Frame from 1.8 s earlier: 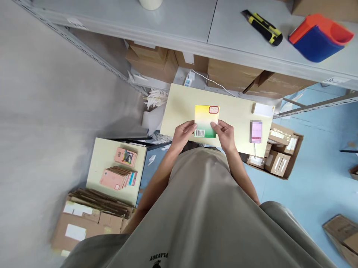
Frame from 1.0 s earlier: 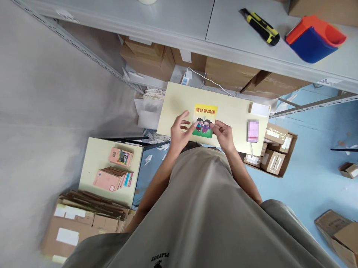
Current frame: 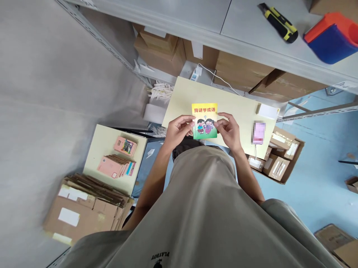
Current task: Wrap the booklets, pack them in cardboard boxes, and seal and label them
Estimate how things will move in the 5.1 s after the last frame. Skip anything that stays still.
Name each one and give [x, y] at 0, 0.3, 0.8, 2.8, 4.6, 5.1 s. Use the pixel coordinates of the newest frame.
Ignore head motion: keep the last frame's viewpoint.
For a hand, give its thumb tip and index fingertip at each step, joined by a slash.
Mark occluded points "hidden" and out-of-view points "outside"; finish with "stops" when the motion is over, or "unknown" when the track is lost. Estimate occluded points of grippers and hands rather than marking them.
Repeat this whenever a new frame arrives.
yellow and green booklet: [205, 121] [204, 123] [201, 123] [186, 92] stops
white foam wrapping sheet: [156, 111] [156, 111] [156, 111] [156, 111] [101, 82] [9, 28]
left hand: [195, 122]/[194, 120] [195, 121]/[192, 129] [196, 123]/[194, 117] [170, 108]/[170, 105] [100, 89]/[110, 94] [39, 70]/[53, 74]
right hand: [215, 122]/[214, 115] [213, 122]/[213, 129] [211, 124]/[211, 125] [186, 95]/[188, 96] [103, 74]/[119, 78] [40, 24]/[77, 40]

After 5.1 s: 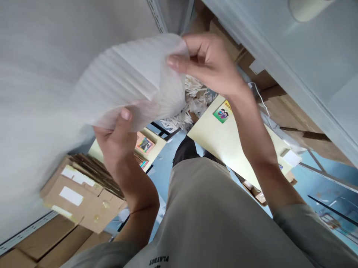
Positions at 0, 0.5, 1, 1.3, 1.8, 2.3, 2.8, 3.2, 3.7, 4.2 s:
yellow and green booklet: [223, 112] [223, 112] [223, 112] [223, 112] [223, 112] [224, 112] [234, 107] [247, 156] [250, 160] [249, 159]
white foam wrapping sheet: [131, 83] [289, 171] [237, 150] [237, 150] [235, 150] [237, 150] stops
left hand: [129, 115]/[130, 105] [268, 177]/[276, 175] [246, 171]/[250, 162] [227, 153]/[228, 140] [213, 142]/[215, 131] [217, 113]/[215, 109] [226, 107]/[224, 107] [243, 152]/[238, 151] [243, 156]/[242, 156] [241, 154]/[240, 153]
right hand: [162, 67]/[179, 74] [309, 157]/[299, 154] [260, 166]/[260, 159] [245, 165]/[248, 158] [231, 144]/[228, 144] [220, 122]/[217, 128] [220, 121]/[216, 127] [252, 156]/[242, 157] [255, 168]/[252, 167] [250, 167]/[247, 167]

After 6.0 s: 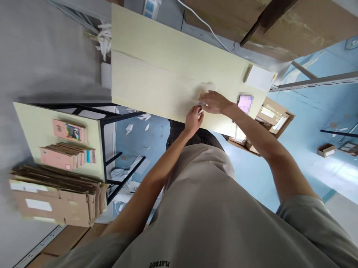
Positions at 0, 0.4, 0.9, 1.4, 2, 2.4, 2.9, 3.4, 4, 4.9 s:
yellow and green booklet: [202, 98] [194, 100] [190, 99] [192, 96] [190, 101] stops
white foam wrapping sheet: [156, 83] [150, 84] [148, 85] [145, 88] stops
yellow and black utility knife: hidden hidden hidden hidden hidden outside [237, 1] [194, 104] [181, 91] [172, 122]
left hand: [202, 112]/[203, 108] [192, 109]/[190, 112] [186, 112]/[186, 118] [179, 106]/[184, 97] outside unknown
right hand: [199, 107]/[196, 103] [194, 92]/[197, 86] [183, 89]/[187, 80] [195, 114]/[189, 105] outside outside [236, 39]/[239, 5] [192, 111]/[196, 101] [182, 99]/[188, 85] [175, 132]/[175, 123]

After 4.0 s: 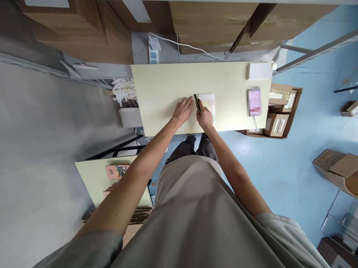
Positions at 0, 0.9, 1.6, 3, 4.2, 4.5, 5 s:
yellow and green booklet: [207, 108] [207, 108] [207, 108] [207, 107] [242, 85] [224, 84] [222, 95]
yellow and black utility knife: [198, 105] [200, 133] [231, 106] outside stops
left hand: [191, 111]/[195, 100] [195, 111]/[196, 101] [198, 112]/[198, 99] [204, 118]/[202, 114] [233, 96]/[220, 109] [219, 95]/[216, 102] [218, 100]/[204, 89]
right hand: [199, 111]/[200, 98] [204, 140]/[200, 133] [229, 115]/[231, 102] [213, 112]/[212, 110] [249, 95]/[234, 91] [241, 91]/[230, 78] [236, 88]/[226, 99]

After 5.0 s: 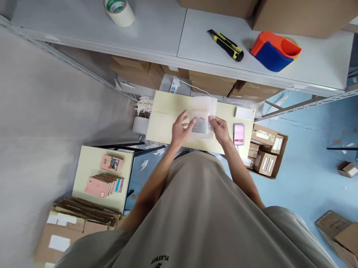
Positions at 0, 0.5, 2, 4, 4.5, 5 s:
yellow and green booklet: [202, 119] [198, 119] [204, 115] [162, 99] [164, 107] [164, 107]
left hand: [198, 121]/[193, 114] [187, 118]/[187, 118] [205, 131]/[204, 118] [158, 109]/[161, 105] [119, 149]/[123, 144] [100, 233]/[102, 227]
right hand: [209, 116]/[206, 123] [209, 118]/[205, 123] [200, 124]/[202, 127] [160, 109]/[161, 109] [129, 130]/[136, 130] [101, 208]/[119, 200]

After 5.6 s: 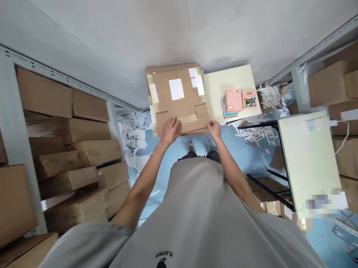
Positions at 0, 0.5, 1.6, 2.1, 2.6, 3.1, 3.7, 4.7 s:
flattened cardboard boxes with white labels: [178, 99] [171, 86] [172, 65] [177, 92] [175, 84] [174, 89] [178, 101] [167, 95]
flattened taped cardboard box: hidden hidden hidden hidden [181, 119] [183, 123] [204, 125] [234, 116]
left hand: [184, 134]/[180, 121] [158, 109]/[163, 101] [149, 88]/[149, 78] [166, 117]/[172, 107] [164, 107]/[166, 94] [164, 114]/[171, 102] [175, 134]/[181, 130] unknown
right hand: [206, 123]/[207, 125] [211, 102]/[209, 107] unknown

